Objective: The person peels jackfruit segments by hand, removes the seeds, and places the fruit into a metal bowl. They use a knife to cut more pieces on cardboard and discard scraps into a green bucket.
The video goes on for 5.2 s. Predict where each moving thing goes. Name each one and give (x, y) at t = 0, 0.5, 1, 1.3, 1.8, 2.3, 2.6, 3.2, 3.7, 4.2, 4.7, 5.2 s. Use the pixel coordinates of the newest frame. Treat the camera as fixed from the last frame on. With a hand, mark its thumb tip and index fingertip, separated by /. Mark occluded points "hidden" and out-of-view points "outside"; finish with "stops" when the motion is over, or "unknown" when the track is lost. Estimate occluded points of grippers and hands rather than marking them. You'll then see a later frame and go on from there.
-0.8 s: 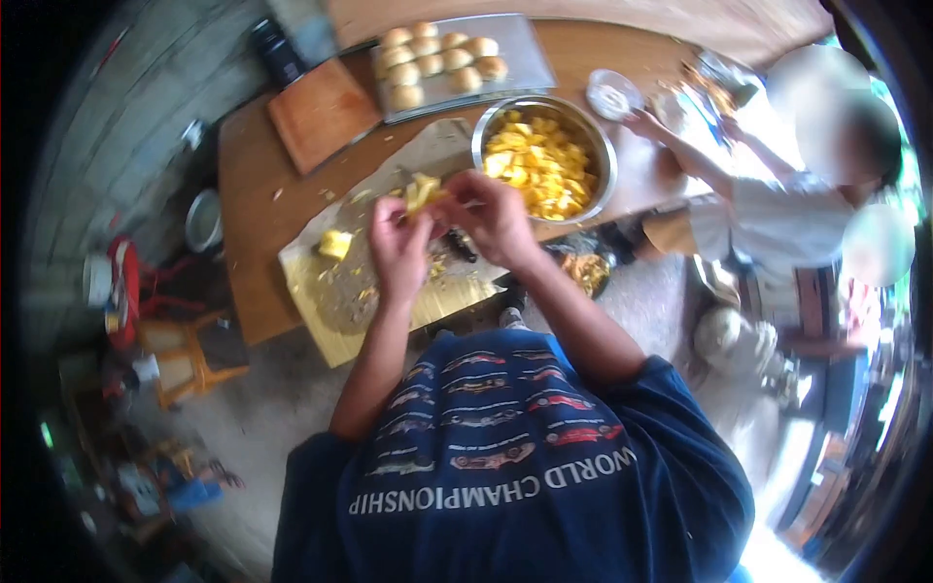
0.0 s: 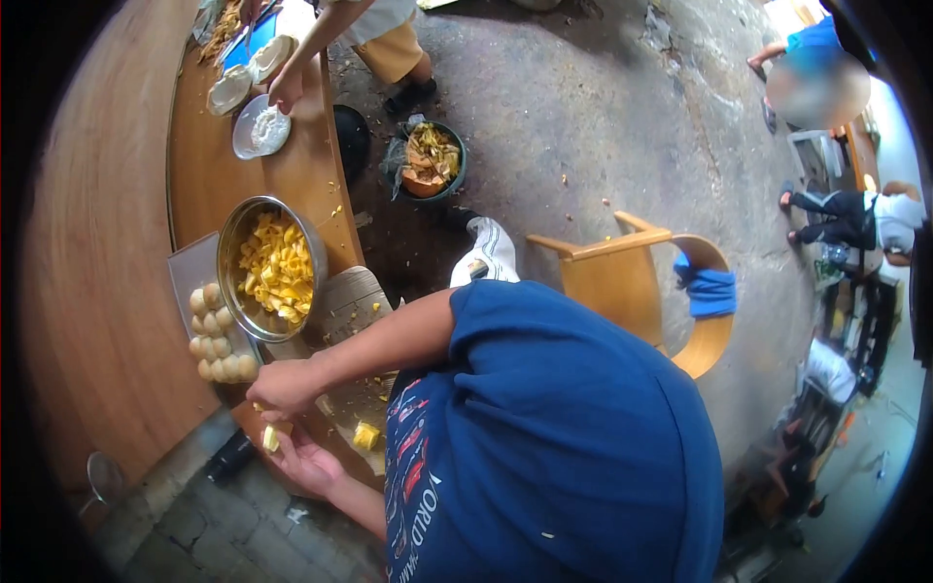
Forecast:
yellow jackfruit segment: (271, 436) (271, 454) (291, 421) (297, 397) (298, 370) (283, 408) (288, 413) (282, 410) (288, 408) (288, 416) (288, 415) (301, 409)
pale jackfruit scrap: (258, 407) (269, 403) (258, 343) (226, 201) hidden hidden hidden hidden hidden hidden hidden hidden
left hand: (275, 439)/(264, 426) (275, 463)/(258, 449) (292, 431)/(280, 411) (296, 404)/(287, 386) (294, 379)/(291, 364) (287, 417)/(281, 408) (288, 423)/(285, 411) (294, 417)/(286, 413) (296, 414)/(295, 410) (294, 421)/(283, 415) (290, 422)/(284, 415) (300, 417)/(297, 408)
right hand: (271, 417)/(266, 406) (267, 403)/(262, 399) (257, 341)/(255, 336) (229, 193)/(223, 191) (355, 172)/(347, 164) (279, 412)/(279, 405) (287, 418)/(285, 410) (291, 416)/(285, 405) (292, 417)/(292, 408) (295, 418)/(291, 408) (296, 419)/(286, 410) (306, 412)/(300, 406)

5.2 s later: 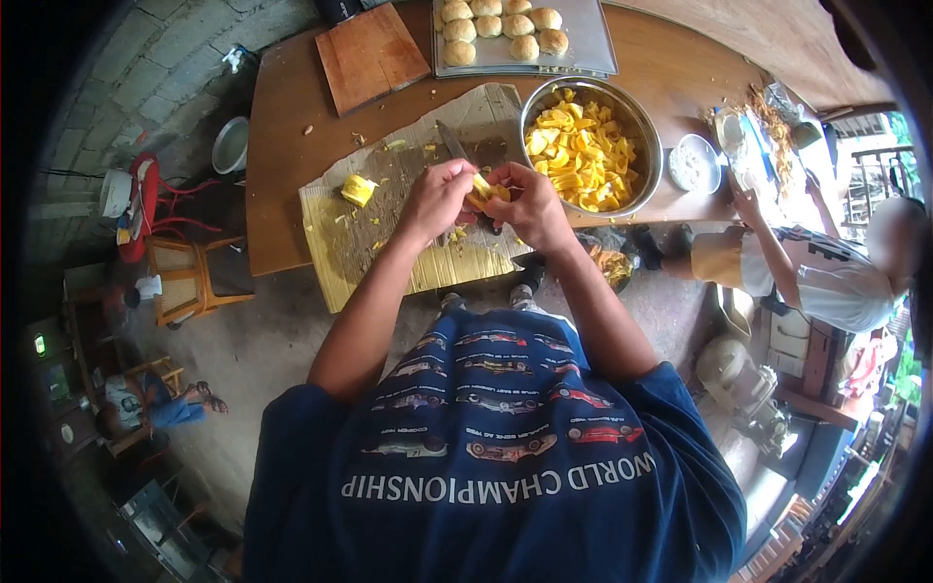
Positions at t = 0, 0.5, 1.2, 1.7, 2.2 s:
yellow jackfruit segment: (485, 189) (486, 187) (473, 194) (466, 206) (455, 184)
left hand: (472, 181)/(480, 177) (468, 189)/(468, 187) (454, 184)/(467, 197) (452, 183)/(470, 183) (455, 182)/(461, 180)
right hand: (489, 203)/(490, 189) (482, 197)/(481, 185) (472, 203)/(470, 172) (473, 197)/(470, 181) (472, 181)/(474, 175)

